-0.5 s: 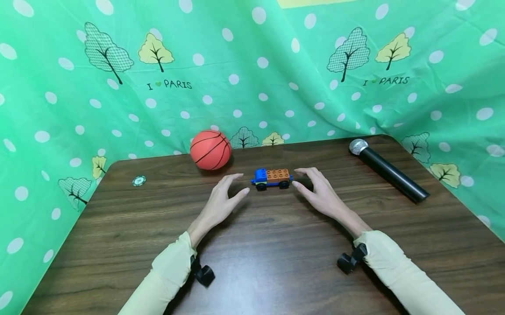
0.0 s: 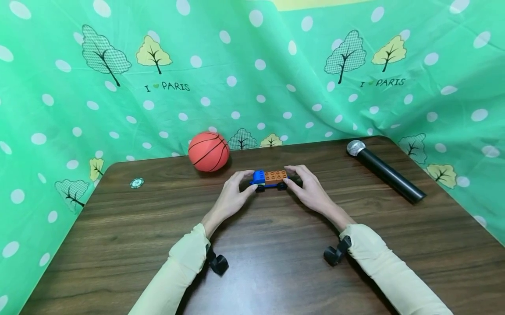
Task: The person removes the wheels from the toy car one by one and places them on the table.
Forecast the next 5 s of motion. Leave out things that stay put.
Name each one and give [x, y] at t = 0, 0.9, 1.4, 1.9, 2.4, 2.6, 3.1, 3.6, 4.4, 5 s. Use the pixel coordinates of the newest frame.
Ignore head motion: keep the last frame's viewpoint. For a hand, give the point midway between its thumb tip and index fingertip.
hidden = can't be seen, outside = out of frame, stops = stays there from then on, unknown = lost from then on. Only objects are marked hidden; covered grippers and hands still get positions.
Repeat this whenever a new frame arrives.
blue and orange toy car: [270, 179] [270, 179] [270, 176] [267, 175] [267, 176] [265, 180] [262, 186] [265, 184] stops
black toy wheel: [260, 188] [260, 189] [259, 185] [256, 186] [254, 187] [251, 192] [254, 203] [271, 201] [274, 202] [276, 203]
left hand: [263, 179] [265, 178] [263, 175] [261, 174] [257, 174] [258, 169] [272, 175] [272, 174] [274, 185] [278, 183]
right hand: [293, 174] [290, 175] [290, 173] [289, 173] [288, 172] [285, 176] [282, 174] [285, 171] [279, 172] [282, 168]

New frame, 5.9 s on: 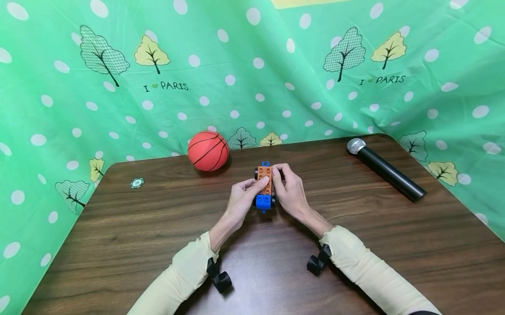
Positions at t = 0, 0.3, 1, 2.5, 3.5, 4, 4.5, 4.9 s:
blue and orange toy car: [265, 186] [265, 187] [263, 187] [260, 186] [254, 185] stops
black toy wheel: hidden hidden hidden [275, 173] [293, 172] [296, 173] stops
left hand: [275, 181] [276, 182] [275, 182] [272, 179] [266, 178] stops
right hand: [280, 170] [280, 171] [278, 171] [280, 170] [300, 172] stops

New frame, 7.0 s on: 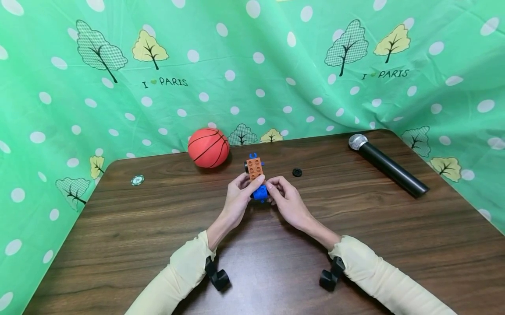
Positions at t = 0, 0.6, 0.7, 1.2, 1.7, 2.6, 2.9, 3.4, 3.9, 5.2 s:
black toy wheel: hidden hidden hidden hidden [272, 195] [275, 187] [280, 187] [292, 183] [307, 176] [310, 171]
right hand: [274, 186] [273, 185] [274, 186] [275, 190] [275, 194] [280, 186] [285, 188] [299, 184] [314, 177] [317, 170]

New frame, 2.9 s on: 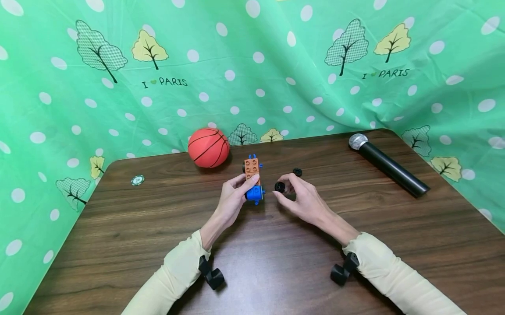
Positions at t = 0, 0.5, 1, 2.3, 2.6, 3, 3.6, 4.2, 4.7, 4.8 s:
blue and orange toy car: [253, 179] [252, 179] [252, 180] [253, 181] [253, 181] [253, 181] [264, 191] [262, 188] [257, 187] [256, 187]
black toy wheel: [280, 187] [292, 183] [307, 176] [310, 171] stops
black toy wheel: hidden hidden hidden hidden hidden hidden hidden [247, 180] [261, 169] [264, 171]
left hand: [264, 175] [263, 176] [262, 176] [264, 178] [264, 178] [264, 178] [276, 191] [267, 183] [262, 178] [262, 178]
right hand: [285, 188] [299, 184] [314, 177] [317, 170] [316, 170] [317, 169] [282, 172] [279, 177] [271, 195] [268, 198]

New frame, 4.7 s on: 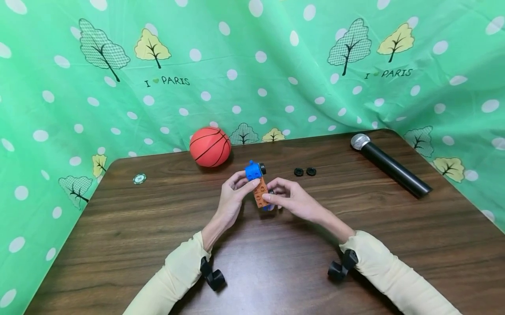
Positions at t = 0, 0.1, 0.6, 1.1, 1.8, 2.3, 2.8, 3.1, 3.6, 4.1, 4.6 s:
blue and orange toy car: [259, 186] [258, 187] [257, 188] [261, 192] [264, 194] [263, 195] [263, 196] [263, 196] [259, 197] stops
black toy wheel: [263, 169] [265, 171] [264, 173] [270, 177] hidden hidden hidden hidden [269, 180] [276, 178] [281, 179]
left hand: [264, 177] [264, 178] [263, 180] [268, 183] [271, 184] [271, 183] [270, 184] [270, 184] [268, 185] stops
right hand: [273, 195] [269, 198] [275, 184] [276, 172] [275, 173] [276, 176] [275, 178] [275, 177] [275, 178] [279, 176] [287, 179]

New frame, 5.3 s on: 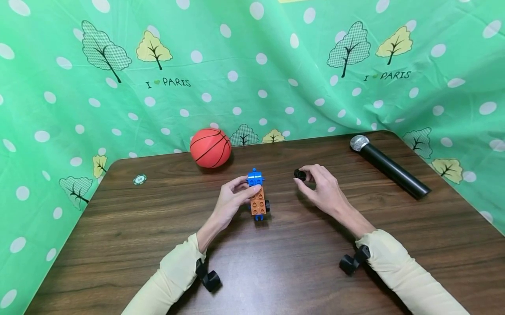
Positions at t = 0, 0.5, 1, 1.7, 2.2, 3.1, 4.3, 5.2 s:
blue and orange toy car: [257, 194] [257, 194] [256, 194] [256, 194] [256, 195] [259, 193] [260, 183] [261, 187]
black toy wheel: [300, 176] [318, 170] [322, 169] stops
right hand: [307, 176] [325, 170] [330, 167] [330, 170] [333, 167] [277, 196] [277, 191] [279, 197]

